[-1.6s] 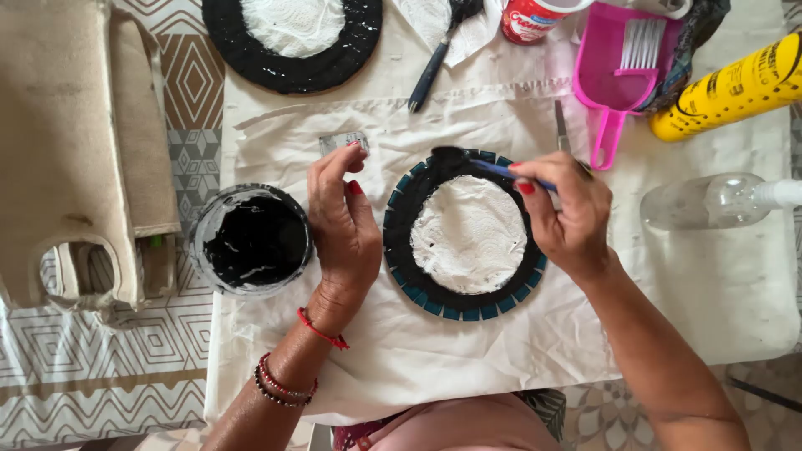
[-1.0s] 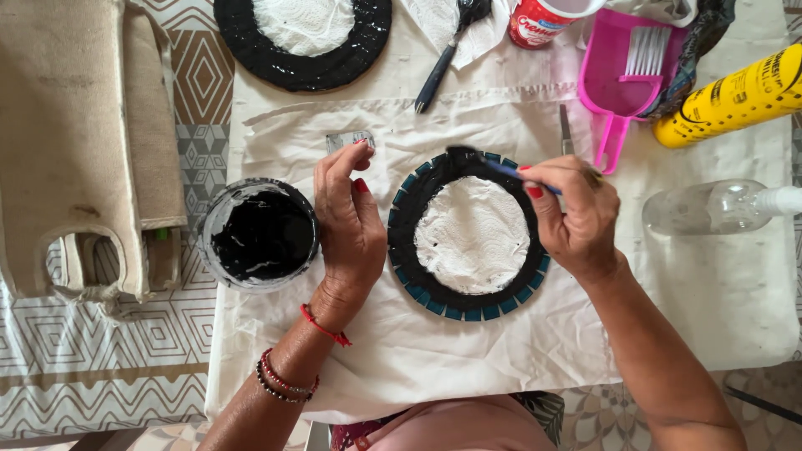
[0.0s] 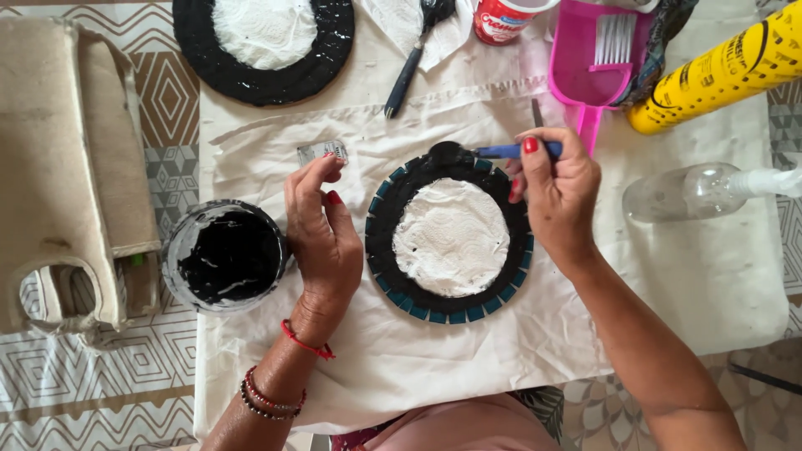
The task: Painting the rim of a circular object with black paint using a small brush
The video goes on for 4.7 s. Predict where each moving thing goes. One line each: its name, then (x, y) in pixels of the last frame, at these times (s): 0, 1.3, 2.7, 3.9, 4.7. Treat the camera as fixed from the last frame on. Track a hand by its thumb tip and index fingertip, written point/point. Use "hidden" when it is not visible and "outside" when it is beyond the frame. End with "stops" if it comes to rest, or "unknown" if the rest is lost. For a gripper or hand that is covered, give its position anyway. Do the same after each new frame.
blue-handled spoon used as a brush: (496, 152) (508, 146) (508, 144) (452, 180) (441, 193)
right hand: (532, 140)/(519, 146) (554, 123)/(537, 135) (551, 120)/(537, 133) (485, 182)/(478, 177) (460, 215)/(457, 203)

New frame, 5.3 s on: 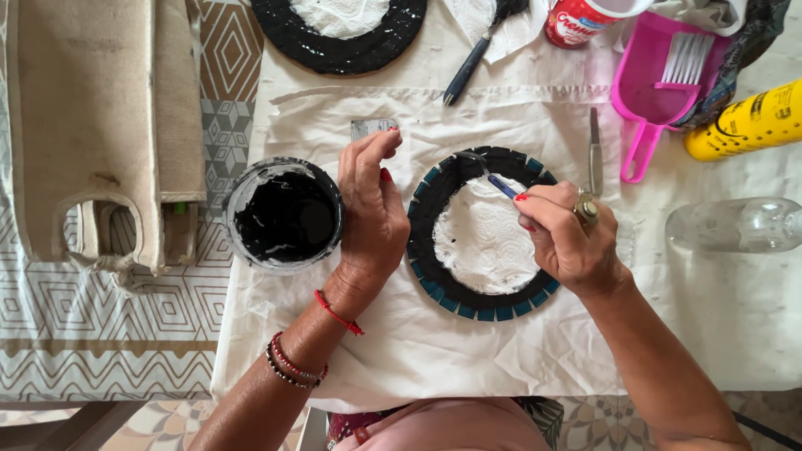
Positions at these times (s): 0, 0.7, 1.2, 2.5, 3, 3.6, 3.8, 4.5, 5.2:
blue-handled spoon used as a brush: (504, 188) (504, 187) (502, 183) (511, 175) (523, 170) (529, 169) (531, 169) (528, 171) (521, 172)
right hand: (520, 212)/(518, 199) (522, 212)/(518, 197) (526, 205)/(518, 189) (544, 190)/(531, 182) (559, 178)/(547, 174) (563, 178)/(553, 170) (565, 181)/(552, 174) (554, 185)/(543, 176) (548, 187)/(535, 178)

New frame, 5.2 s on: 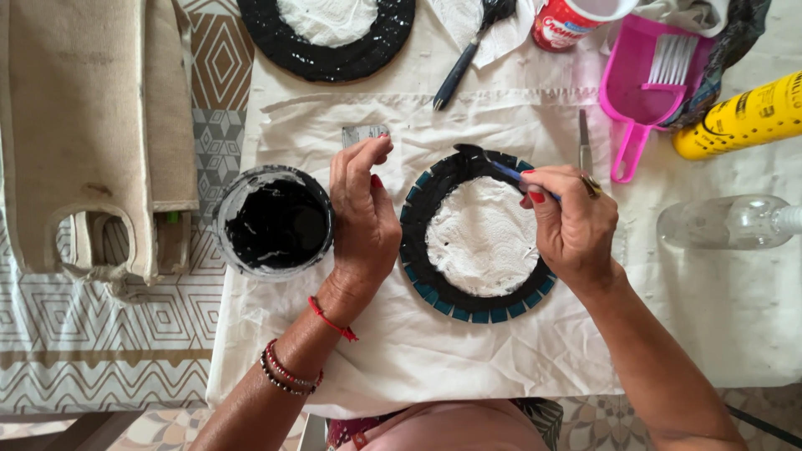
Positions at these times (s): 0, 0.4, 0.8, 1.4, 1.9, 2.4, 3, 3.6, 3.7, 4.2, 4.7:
blue-handled spoon used as a brush: (509, 173) (504, 177) (505, 183) (506, 185) (491, 168) (442, 178) (370, 192) (520, 156) (527, 164) (500, 174) (494, 172)
plastic tub of black paint: (274, 223) (274, 223) (274, 223) (274, 223) (274, 223) (290, 222) (341, 176) (278, 212) (270, 217) (262, 230) (262, 230)
left hand: (370, 175)/(386, 135) (371, 175)/(387, 135) (370, 174)/(386, 134) (381, 178)/(397, 139) (342, 297)/(191, 354) (332, 233)/(227, 190) (329, 220)/(285, 156) (329, 230)/(181, 206) (326, 233)/(173, 216) (428, 365)/(424, 378) (429, 297)/(412, 294)
right hand: (536, 187)/(523, 178) (533, 191)/(520, 181) (535, 194)/(525, 187) (533, 193)/(523, 185) (563, 178)/(540, 148) (320, 193)/(342, 230) (403, 156)/(392, 171) (600, 119)/(563, 138) (592, 134)/(563, 148) (552, 151)/(532, 159) (555, 149)/(532, 158)

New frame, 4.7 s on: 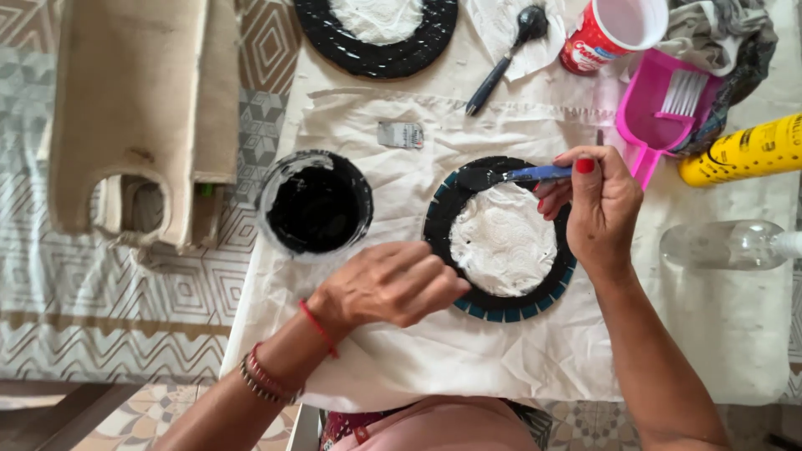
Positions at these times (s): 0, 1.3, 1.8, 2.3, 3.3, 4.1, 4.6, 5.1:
blue-handled spoon used as a brush: (524, 174) (521, 177) (516, 182) (498, 198) (484, 222) (495, 204) (498, 204) (503, 202)
left hand: (463, 282)/(443, 281) (431, 266)/(403, 281) (431, 267)/(403, 282) (420, 262)/(407, 276) stops
right hand: (587, 157)/(560, 165) (580, 159)/(562, 165) (571, 166)/(552, 172) (554, 184)/(532, 189) (505, 261)/(505, 243) (523, 227)/(518, 215) (524, 225)/(519, 214) (536, 225)/(527, 212)

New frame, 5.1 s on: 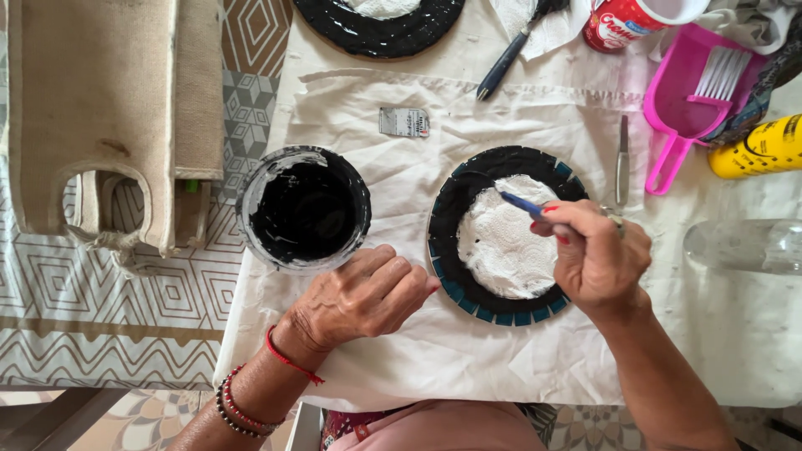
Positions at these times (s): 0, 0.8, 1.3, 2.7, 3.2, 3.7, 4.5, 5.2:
blue-handled spoon used as a brush: (520, 204) (532, 184) (531, 185) (511, 200) (502, 214) (498, 217) (504, 228) (494, 235)
right hand: (557, 232)/(547, 215) (565, 209)/(558, 196) (568, 211)/(560, 196) (546, 227)/(538, 212) (547, 245)/(537, 233) (536, 247)/(527, 233) (549, 258)/(538, 241) (539, 263)/(529, 248)

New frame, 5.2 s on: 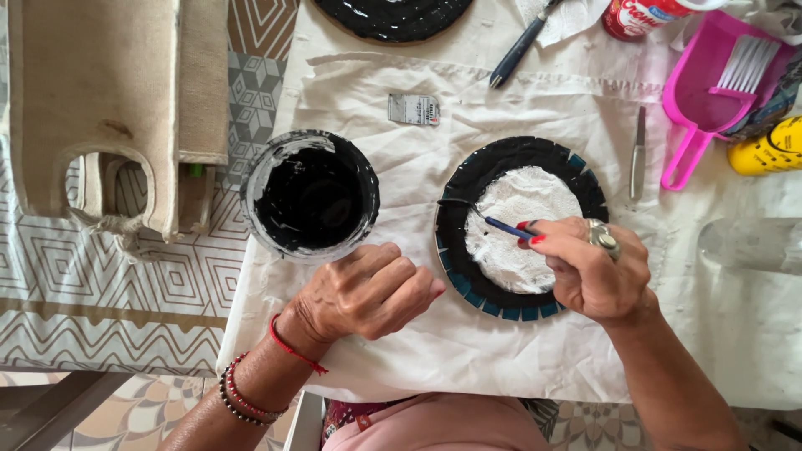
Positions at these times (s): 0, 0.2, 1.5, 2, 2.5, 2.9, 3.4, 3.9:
blue-handled spoon used as a brush: (504, 227) (502, 229) (498, 241) (497, 241) (499, 219) (511, 197) (527, 189) (522, 197)
left hand: (426, 270)/(413, 283) (427, 270)/(413, 283) (429, 268)/(415, 281) (430, 268)/(416, 281) (430, 266)/(416, 282) (429, 266)/(415, 282) (446, 276)/(416, 282) (444, 279)/(416, 281)
right hand: (550, 257)/(539, 241) (544, 261)/(534, 245) (527, 280)/(521, 264) (524, 282)/(518, 263) (545, 243)/(538, 233) (576, 191)/(550, 195) (590, 177)/(569, 180) (581, 183)/(561, 187)

